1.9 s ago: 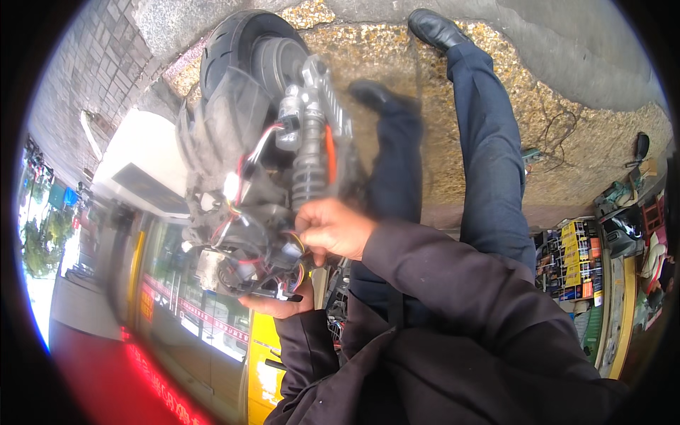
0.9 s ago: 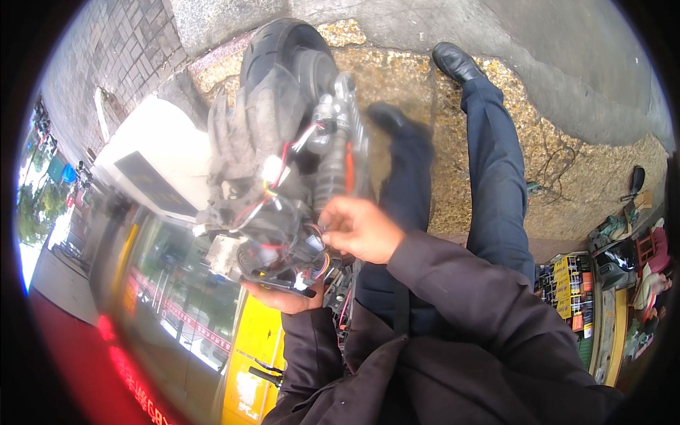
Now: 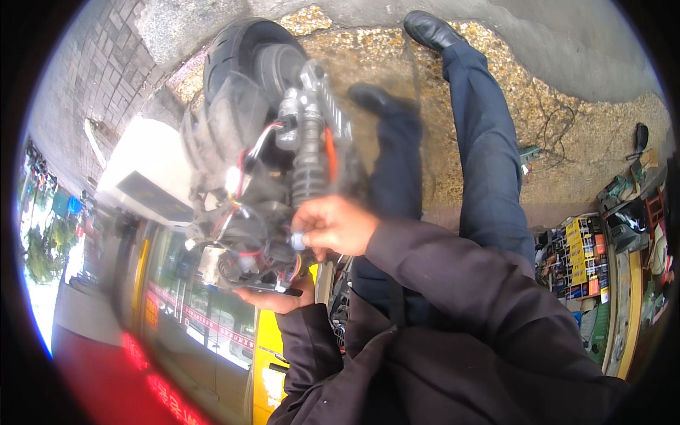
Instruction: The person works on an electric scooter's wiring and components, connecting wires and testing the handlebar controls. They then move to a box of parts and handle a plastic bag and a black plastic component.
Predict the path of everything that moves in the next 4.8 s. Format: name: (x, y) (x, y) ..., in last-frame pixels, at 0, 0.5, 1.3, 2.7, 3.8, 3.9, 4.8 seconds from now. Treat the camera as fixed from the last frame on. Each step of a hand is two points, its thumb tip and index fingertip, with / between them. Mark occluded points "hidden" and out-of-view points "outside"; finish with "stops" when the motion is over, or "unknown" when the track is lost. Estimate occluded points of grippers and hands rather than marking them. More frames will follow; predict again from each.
wiring harness with plastic connectors: (296, 243) (288, 241) (286, 240) (298, 253) (309, 267) stops
left hand: (232, 286)/(236, 253) (243, 277)/(227, 262) (233, 281)/(229, 252) (255, 271)/(230, 264) (275, 301)/(271, 287) (278, 301)/(275, 288) (292, 310)/(290, 292)
right hand: (302, 238)/(295, 233) (293, 239)/(287, 233) (331, 234)/(313, 230) (317, 258)/(307, 247) (333, 278)/(320, 266) (333, 279)/(320, 264) (327, 278)/(316, 262)

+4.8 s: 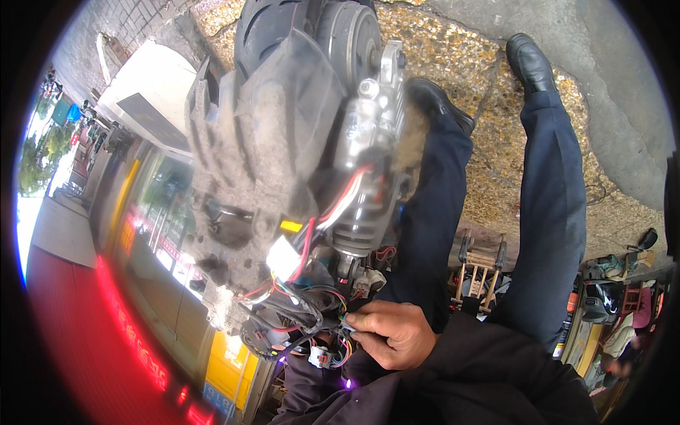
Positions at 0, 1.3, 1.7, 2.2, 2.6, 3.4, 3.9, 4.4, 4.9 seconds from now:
wiring harness with plastic connectors: (342, 324) (332, 310) (337, 310) (330, 320) (332, 318) (407, 304) (387, 354) hidden hidden
left hand: (293, 328)/(289, 298) (252, 319)/(249, 284) (251, 314)/(261, 274) (241, 322)/(251, 283) (243, 319)/(258, 280) (294, 297)/(302, 276) (258, 322)/(296, 280) (255, 332)/(267, 282) (272, 337)/(273, 296)
right hand: (354, 334)/(348, 321) (343, 309)/(344, 296) (346, 313)/(350, 302) (340, 323)/(344, 314) (343, 317)/(345, 309) (413, 303)/(389, 287) (405, 347)/(407, 314) (322, 322)/(343, 270) (343, 341)/(342, 292)

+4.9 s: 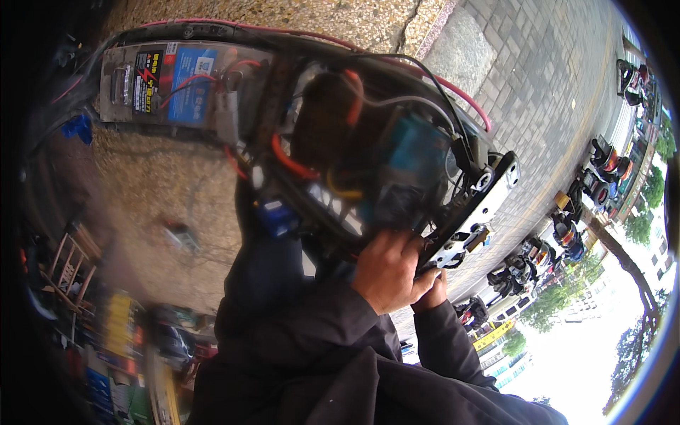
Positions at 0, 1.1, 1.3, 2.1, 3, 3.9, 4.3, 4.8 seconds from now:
left hand: (433, 270)/(424, 238) (428, 247)/(418, 198) (417, 241)/(411, 190) (423, 236)/(399, 177) (455, 224)/(428, 183) (438, 220)/(426, 186) (440, 219)/(423, 175) (384, 247)/(365, 225)
right hand: (418, 267)/(412, 250) (383, 282)/(395, 262) (384, 280)/(401, 261) (386, 282)/(402, 258) (379, 275)/(396, 247) (381, 289)/(395, 283) (386, 281)/(395, 270) (393, 263)/(384, 258)

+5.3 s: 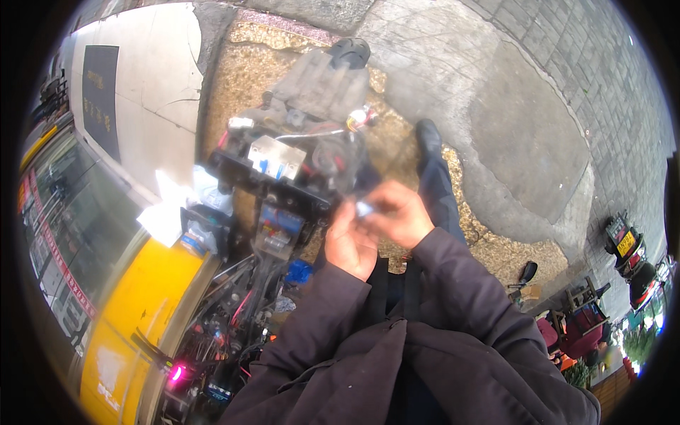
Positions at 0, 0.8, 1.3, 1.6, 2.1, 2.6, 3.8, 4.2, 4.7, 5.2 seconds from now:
wiring harness with plastic connectors: (362, 208) (363, 210) (361, 211) (358, 211) (354, 216) (355, 215) (358, 211) (348, 222) (335, 221) (334, 222)
left hand: (347, 204)/(353, 201) (350, 212)/(353, 206) (346, 213)/(348, 210) (344, 213)/(346, 212) (340, 215)/(344, 214) (342, 216)/(345, 215) (349, 222)/(354, 208) (334, 234)/(351, 228) (337, 242)/(359, 233) (333, 244)/(354, 231)
right hand: (369, 219)/(364, 203) (374, 218)/(370, 203) (381, 211)/(376, 198) (386, 196)/(380, 190) (372, 203)/(371, 206) (374, 201)/(379, 199) (370, 201)/(376, 194) (368, 236)/(371, 228) (364, 253)/(362, 240) (357, 247)/(359, 236)

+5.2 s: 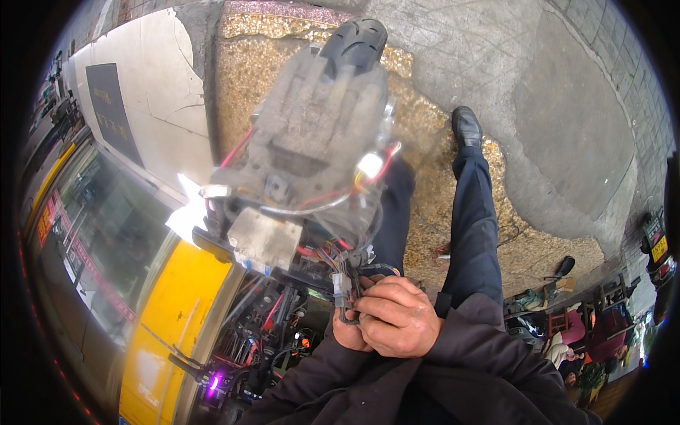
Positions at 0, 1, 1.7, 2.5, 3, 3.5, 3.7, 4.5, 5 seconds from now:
wiring harness with plastic connectors: (344, 283) (342, 289) (344, 285) (355, 276) (351, 278) (322, 254) (318, 237) (319, 242) (371, 276)
left hand: (348, 294)/(370, 284) (345, 302)/(350, 301) (347, 298)/(353, 296) (362, 299)/(375, 272) (359, 305)/(367, 308) (294, 284)/(293, 273) (294, 276)/(291, 263) (293, 260)/(295, 244) (285, 258)/(283, 232)
right hand: (366, 325)/(366, 319) (348, 317)/(354, 308) (348, 316)/(354, 307) (365, 298)/(364, 265) (370, 276)/(364, 249) (341, 262)/(338, 241) (340, 246)/(334, 231) (347, 241)/(340, 226) (390, 273)/(386, 258)

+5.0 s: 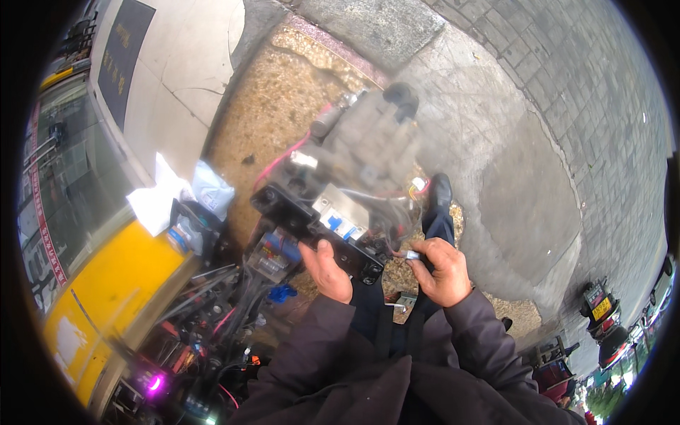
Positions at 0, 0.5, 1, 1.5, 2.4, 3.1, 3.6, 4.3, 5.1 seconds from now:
wiring harness with plastic connectors: (409, 253) (384, 232) (385, 230) (377, 218) (387, 218) stops
left hand: (318, 241)/(312, 222) (315, 240)/(308, 223) (313, 241)/(307, 220) (270, 241)/(252, 229) (267, 168)/(241, 155) (268, 167)/(246, 157) (265, 167)/(248, 156) (281, 179)/(279, 165) (307, 197)/(306, 182)
right hand: (411, 261)/(414, 246) (394, 251)/(395, 237) (395, 247)/(396, 244) (387, 246)/(377, 231) (404, 222)/(408, 218) (394, 202)/(390, 194) (383, 260)/(376, 232) (375, 271)/(368, 238) (379, 277)/(371, 243)

